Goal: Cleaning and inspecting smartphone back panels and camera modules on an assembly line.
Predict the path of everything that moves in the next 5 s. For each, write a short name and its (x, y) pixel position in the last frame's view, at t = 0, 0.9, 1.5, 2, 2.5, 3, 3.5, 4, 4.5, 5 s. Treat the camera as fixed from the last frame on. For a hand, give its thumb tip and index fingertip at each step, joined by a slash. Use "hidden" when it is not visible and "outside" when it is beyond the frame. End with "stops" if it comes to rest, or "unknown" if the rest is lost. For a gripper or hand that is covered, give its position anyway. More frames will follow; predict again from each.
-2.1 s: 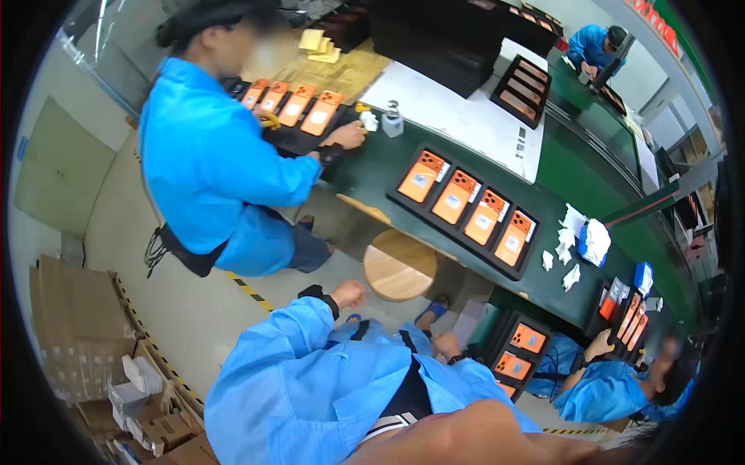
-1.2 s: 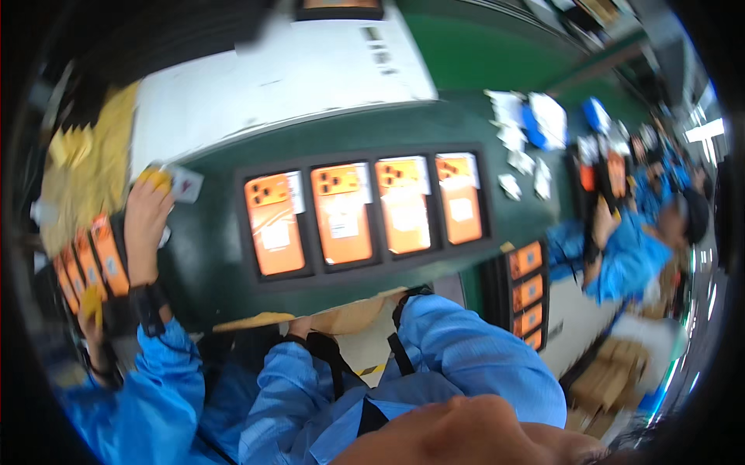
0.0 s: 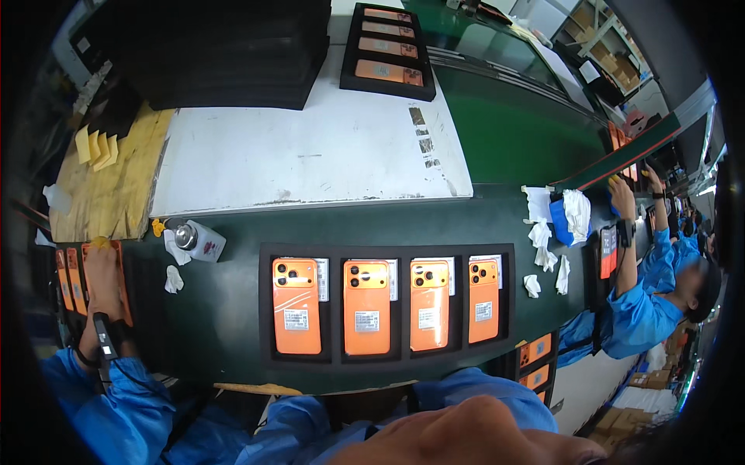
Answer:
orange smartphone: (483, 300) (483, 300) (483, 300) (483, 300) (483, 300) (467, 292) (474, 290) (463, 302) (435, 313) (431, 311)
orange smartphone: (430, 306) (430, 306) (430, 306) (430, 306) (430, 306) (417, 305) (402, 302) (416, 295) (426, 315) (423, 313)
left hand: (314, 344)/(312, 342) (362, 379)/(358, 366) (270, 302)/(249, 285) (263, 322)/(247, 301) (410, 339)/(404, 307) (411, 323)/(418, 281) (401, 315)/(388, 295) (413, 315)/(403, 287) (432, 358)/(419, 301) (427, 364)/(415, 306)
right hand: (393, 358)/(399, 355) (409, 368)/(412, 355) (507, 290)/(518, 281) (504, 298)/(509, 289) (452, 319)/(464, 299) (443, 317)/(457, 286) (460, 309)/(469, 287) (474, 297)/(476, 295) (433, 317)/(432, 298) (432, 316)/(429, 298)

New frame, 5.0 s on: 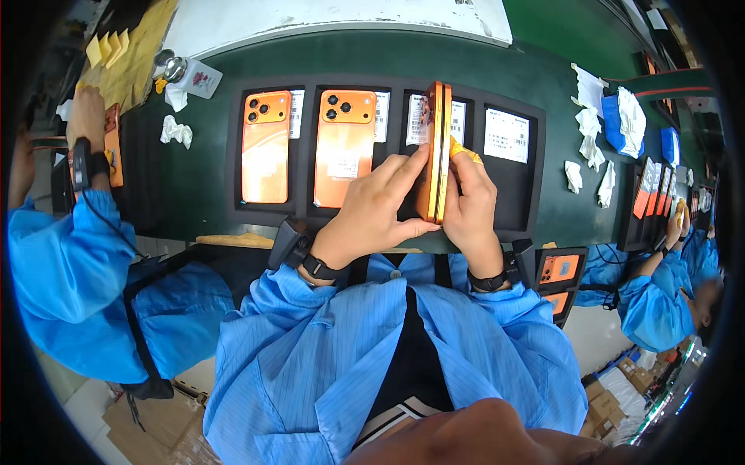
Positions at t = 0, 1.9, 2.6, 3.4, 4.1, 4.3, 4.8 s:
orange smartphone: (445, 153) (453, 164) (452, 158) (489, 157) (482, 194) (482, 194) (488, 194)
orange smartphone: (433, 152) (440, 155) (438, 153) (467, 147) (462, 181) (463, 179) (467, 176)
left hand: (432, 232)/(426, 145) (414, 177)/(421, 150) (412, 167)/(429, 124) (423, 181)/(438, 139) (428, 199)/(439, 143) (435, 205)/(445, 134) (461, 201)/(470, 113)
right hand: (447, 168)/(446, 143) (463, 186)/(466, 163) (450, 165)/(452, 132) (475, 179)/(484, 151) (472, 192)/(480, 165) (477, 191)/(481, 161) (496, 193)/(485, 153)

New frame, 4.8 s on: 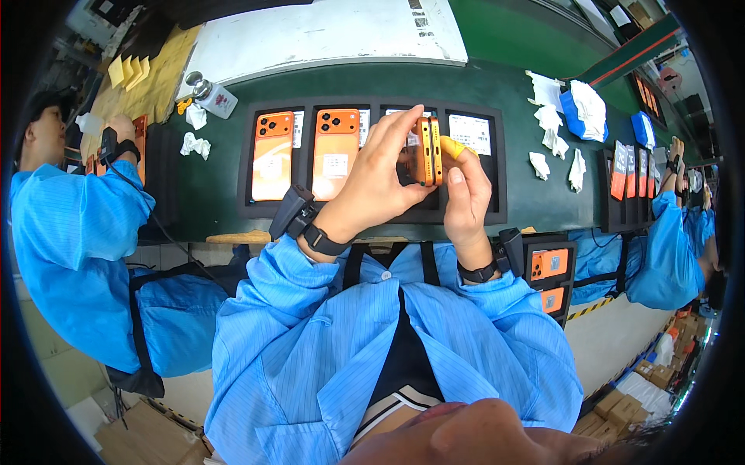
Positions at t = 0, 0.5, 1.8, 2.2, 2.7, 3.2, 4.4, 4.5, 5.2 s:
orange smartphone: (435, 151) (436, 157) (437, 140) (435, 140) (439, 147) (436, 148) (479, 164) (492, 143) (471, 133)
orange smartphone: (425, 151) (419, 156) (423, 142) (420, 144) (424, 147) (422, 151) (433, 151) (443, 148) (411, 121)
small crumpled white wipe: (539, 165) (539, 165) (444, 165) (432, 160) (436, 136) (429, 175) (533, 167) stops
left hand: (429, 182)/(424, 108) (423, 184)/(434, 116) (426, 176)/(430, 106) (422, 177)/(428, 109) (425, 179)/(433, 107) (423, 182)/(428, 112) (428, 170)/(454, 113) (427, 151)/(464, 113) (309, 153)/(311, 117)
right hand: (456, 169)/(443, 141) (441, 161)/(440, 144) (471, 178)/(456, 158) (456, 174)/(434, 154) (457, 164)/(442, 150) (453, 179)/(434, 161) (512, 155)/(491, 149) (529, 160)/(516, 148) (494, 191)/(482, 162)

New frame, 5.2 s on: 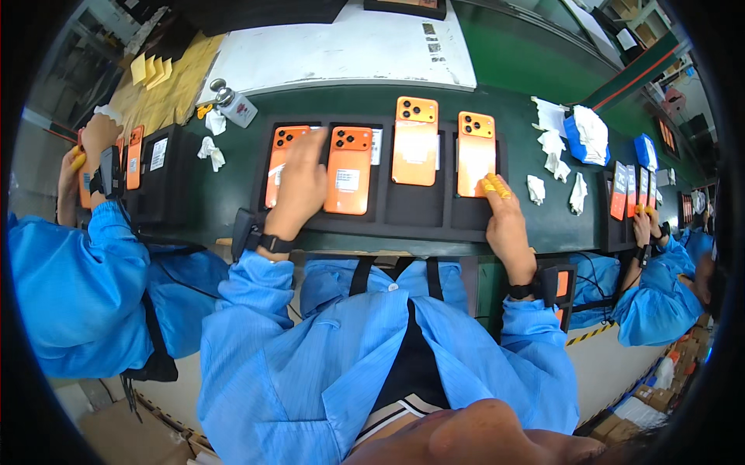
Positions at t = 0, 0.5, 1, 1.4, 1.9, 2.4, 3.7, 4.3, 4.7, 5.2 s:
orange smartphone: (476, 155) (490, 148) stops
orange smartphone: (348, 170) (348, 170) (352, 175) (359, 177) (384, 170) (373, 172) (375, 160) (380, 172) (379, 159) (369, 167)
orange smartphone: (285, 165) (296, 178) (286, 161) (274, 155) (368, 151) (372, 172) (374, 162) (377, 174) (376, 160) (369, 167)
left hand: (322, 167)/(327, 132) (322, 194)/(306, 155) (299, 182)/(289, 149) (283, 173)/(275, 157) (376, 176)/(365, 155) (390, 228)/(376, 166) (373, 176)/(375, 142) (373, 183)/(368, 147) (372, 172)/(363, 127) (371, 185)/(366, 150)
right hand: (497, 211)/(487, 183) (391, 189)/(401, 160) (359, 196)/(368, 160) (362, 196)/(369, 153) (405, 169)/(405, 161) (396, 188)/(392, 166) (395, 170)/(392, 148) (402, 176)/(403, 154) (399, 165)/(401, 138) (400, 183)/(395, 158)

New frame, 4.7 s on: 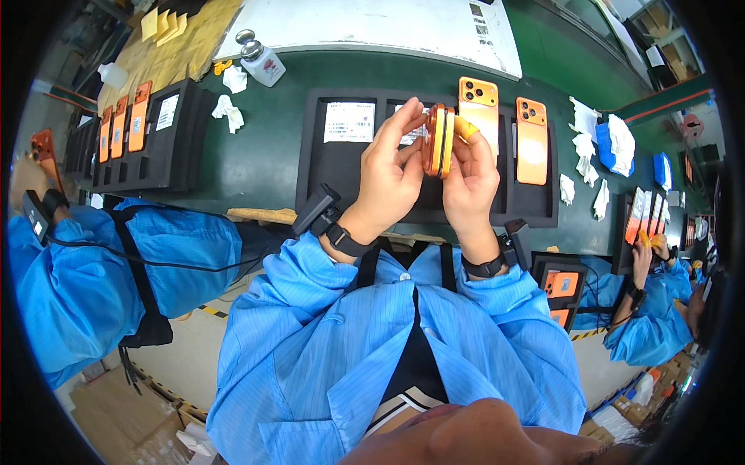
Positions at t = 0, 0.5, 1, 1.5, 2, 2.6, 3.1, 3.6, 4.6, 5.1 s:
orange smartphone: (448, 142) (430, 147) (429, 153) (430, 150) (445, 138) (447, 142) (453, 140) (444, 139) (475, 97) (419, 130)
orange smartphone: (435, 141) (422, 146) (421, 152) (421, 149) (433, 137) (434, 142) (437, 140) (430, 140) (374, 105) (347, 120)
left hand: (417, 151)/(415, 101) (412, 164)/(411, 126) (410, 160)/(416, 127) (408, 160)/(416, 122) (407, 159)/(416, 125) (419, 172)/(416, 101) (435, 172)/(444, 104) (435, 170)/(440, 101) (373, 127)/(416, 102) (340, 150)/(374, 134)
right hand: (447, 148)/(453, 119) (441, 165)/(440, 139) (432, 160)/(431, 136) (434, 157)/(435, 131) (448, 170)/(454, 138) (447, 168)/(453, 137) (442, 160)/(451, 126) (433, 173)/(444, 129) (484, 136)/(483, 113) (432, 184)/(425, 167)

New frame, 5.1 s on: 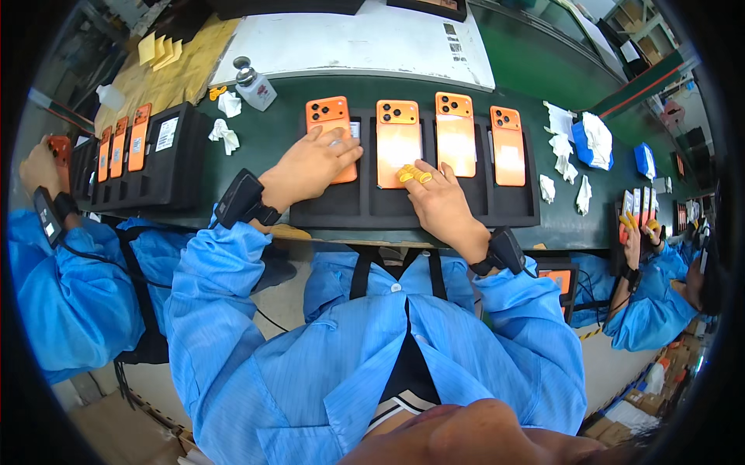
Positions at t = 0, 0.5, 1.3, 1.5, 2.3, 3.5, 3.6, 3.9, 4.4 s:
clear protective film: hidden hidden hidden (501, 156) (512, 156) (468, 201) (467, 203) (469, 174) (303, 120)
clear protective film: hidden hidden hidden hidden (445, 150) (454, 152) (454, 152) (543, 84) (325, 117)
left hand: (327, 169)/(358, 152) (438, 234)/(457, 204) (477, 229)/(489, 211) (475, 229)/(484, 215) (496, 242)/(501, 196) (444, 195)/(445, 185) (445, 194)/(445, 184) (450, 177)/(449, 174) (316, 127)/(334, 120)
right hand: (415, 195)/(407, 179) (511, 196)/(516, 175) (497, 195)/(494, 183) (499, 193)/(493, 182) (536, 147)/(532, 146) (460, 159)/(460, 158) (461, 158)/(460, 156) (558, 99)/(556, 95) (412, 179)/(416, 161)

